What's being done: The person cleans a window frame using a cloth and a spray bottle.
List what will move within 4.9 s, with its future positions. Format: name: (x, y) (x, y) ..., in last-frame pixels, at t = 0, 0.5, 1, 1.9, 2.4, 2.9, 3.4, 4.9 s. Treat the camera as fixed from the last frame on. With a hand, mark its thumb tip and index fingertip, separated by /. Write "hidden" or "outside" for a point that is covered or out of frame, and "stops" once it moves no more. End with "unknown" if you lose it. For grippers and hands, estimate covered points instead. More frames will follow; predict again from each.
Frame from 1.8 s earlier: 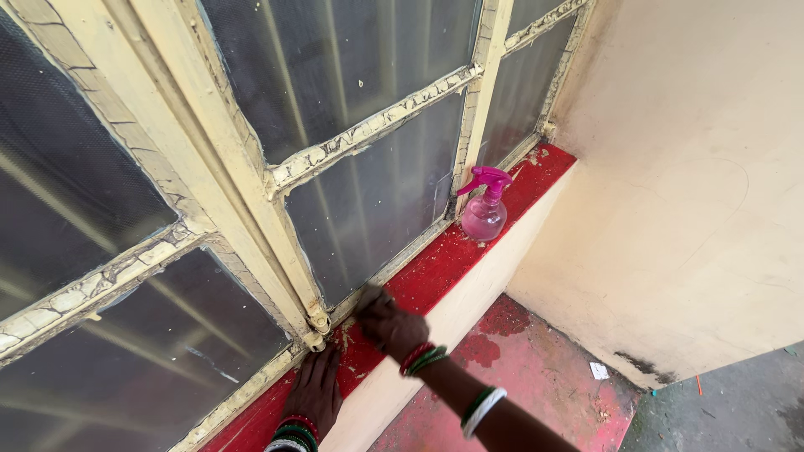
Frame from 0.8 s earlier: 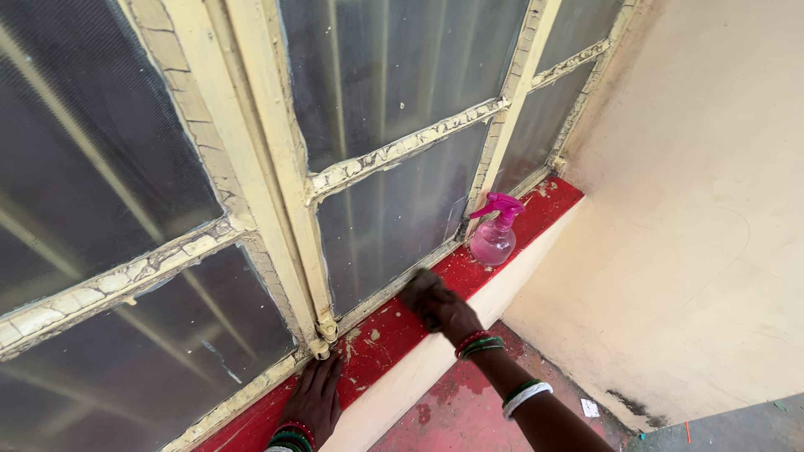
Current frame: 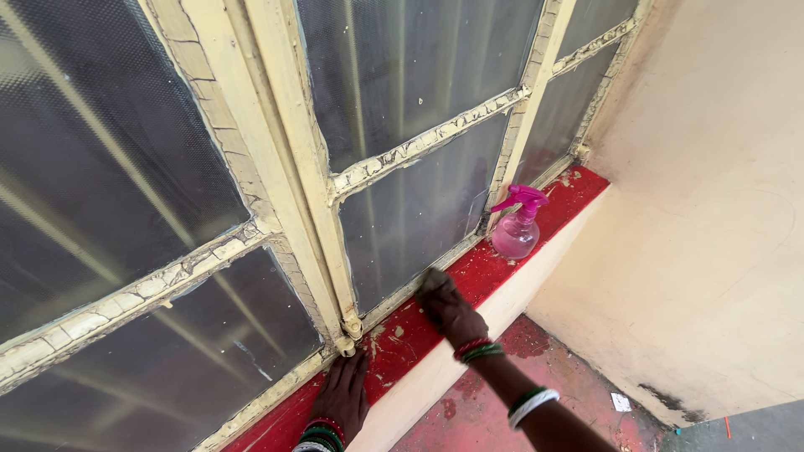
dark brown cleaning cloth: (432, 286) (431, 292) (381, 327) (436, 286) (432, 295) (391, 322) (383, 329) (408, 305)
right hand: (436, 313)/(425, 301) (435, 312)/(427, 306) (398, 354)/(382, 344) (442, 316)/(429, 304) (438, 319)/(427, 314) (412, 343)/(395, 336) (410, 361)/(388, 354) (421, 333)/(405, 322)

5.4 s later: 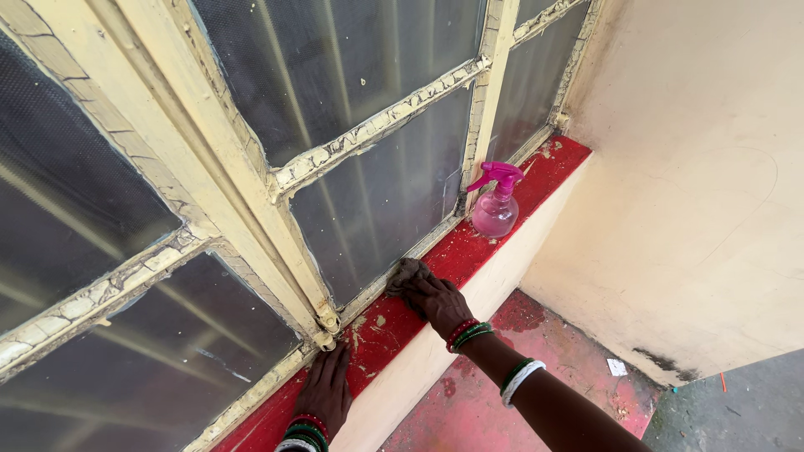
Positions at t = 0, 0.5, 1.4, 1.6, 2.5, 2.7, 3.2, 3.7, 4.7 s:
dark brown cleaning cloth: (407, 279) (408, 279) (452, 247) (407, 277) (442, 245) (443, 248) (422, 263) (452, 236) (429, 268)
left hand: (346, 385)/(344, 347) (382, 353)/(386, 343) (414, 339)/(399, 302) (416, 336)/(399, 303) (426, 320)/(408, 284) stops
right hand: (424, 299)/(405, 287) (418, 299)/(406, 289) (461, 276)/(450, 272) (424, 305)/(411, 303) (455, 271)/(443, 261) (461, 271)/(445, 263) (437, 283)/(425, 278) (465, 250)/(456, 247) (446, 297)/(434, 286)

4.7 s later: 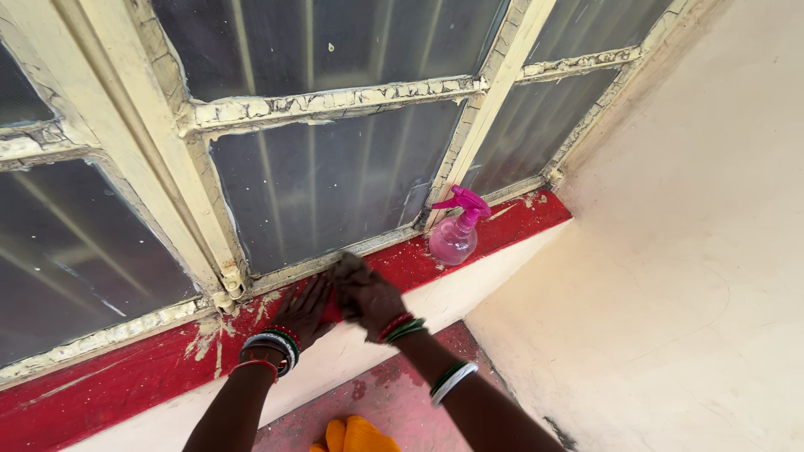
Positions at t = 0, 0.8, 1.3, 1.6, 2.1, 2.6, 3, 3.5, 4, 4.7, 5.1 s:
dark brown cleaning cloth: (348, 272) (384, 270) (370, 269) (400, 255) (385, 257) (367, 267) (346, 278) (343, 282) (346, 284) (400, 263) (368, 284)
right hand: (357, 307)/(347, 293) (393, 266)/(395, 245) (370, 307)/(373, 269) (392, 280)/(394, 258) (373, 273)/(385, 249) (361, 280)/(365, 259) (344, 289)/(342, 273) (347, 292)/(344, 277) (354, 292)/(344, 278) (390, 273)/(383, 268) (373, 288)/(364, 283)

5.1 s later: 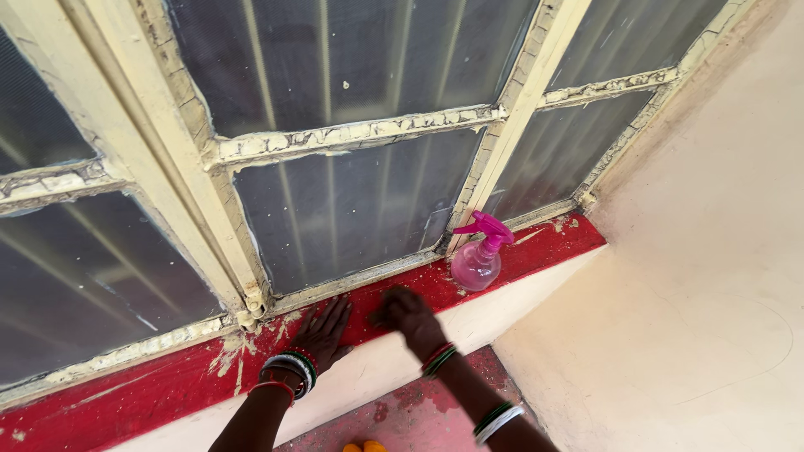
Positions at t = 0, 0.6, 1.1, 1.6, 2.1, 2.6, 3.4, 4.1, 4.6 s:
dark brown cleaning cloth: (392, 306) (422, 296) (401, 297) (386, 297) (382, 295) (380, 298) (393, 292) (379, 297) (351, 293)
right hand: (396, 311)/(387, 304) (425, 294)/(419, 286) (404, 312)/(394, 302) (385, 308)/(382, 292) (386, 304)/(380, 289) (389, 305)/(379, 291) (398, 296)/(388, 287) (389, 297)/(385, 287) (353, 315)/(352, 291)

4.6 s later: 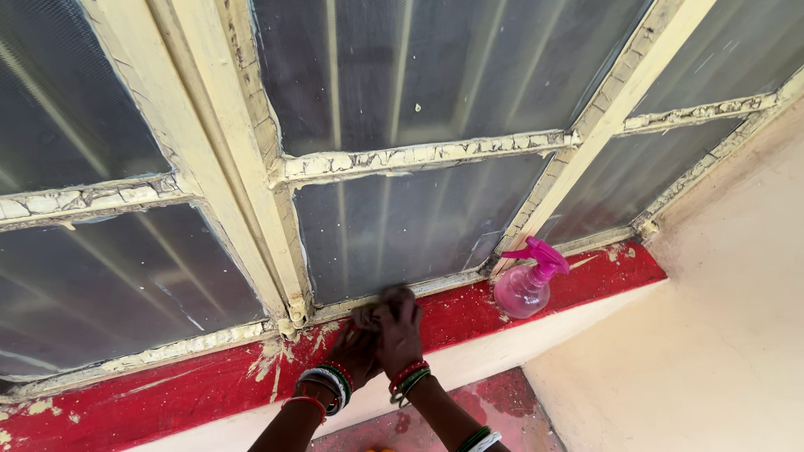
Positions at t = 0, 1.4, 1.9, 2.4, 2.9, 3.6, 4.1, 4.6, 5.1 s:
dark brown cleaning cloth: (382, 309) (407, 310) (407, 321) (409, 325) (407, 328) (443, 308) (443, 303) (441, 305) (452, 304)
right hand: (382, 332)/(383, 307) (409, 326)/(401, 310) (410, 335)/(399, 328) (415, 338)/(400, 332) (423, 341)/(403, 336) (441, 329)/(428, 315) (446, 326)/(427, 312) (433, 324)/(433, 308) (455, 325)/(438, 310)

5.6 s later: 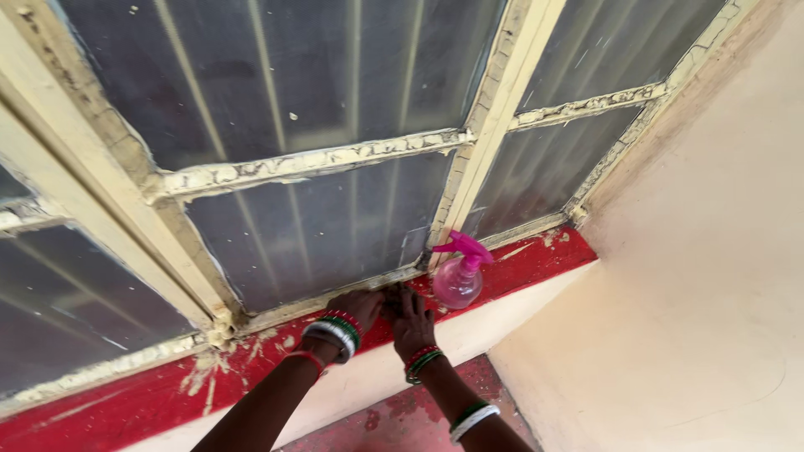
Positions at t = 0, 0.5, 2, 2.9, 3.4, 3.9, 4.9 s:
dark brown cleaning cloth: (397, 300) (403, 299) (413, 289) (479, 269) (490, 259) (485, 262) (576, 231)
pink spray bottle: (460, 275) (471, 267) (306, 317) (318, 323) stops
left hand: (378, 307)/(378, 299) (492, 282)/(473, 258) (290, 342)/(278, 325) (431, 334)/(447, 290) (454, 307)/(454, 274) (459, 306)/(461, 275) (466, 299)/(471, 266)
right hand: (402, 319)/(398, 294) (407, 321)/(401, 298) (420, 314)/(403, 292) (487, 290)/(468, 269) (502, 280)/(485, 258) (487, 275)/(476, 261) (569, 245)/(563, 234)

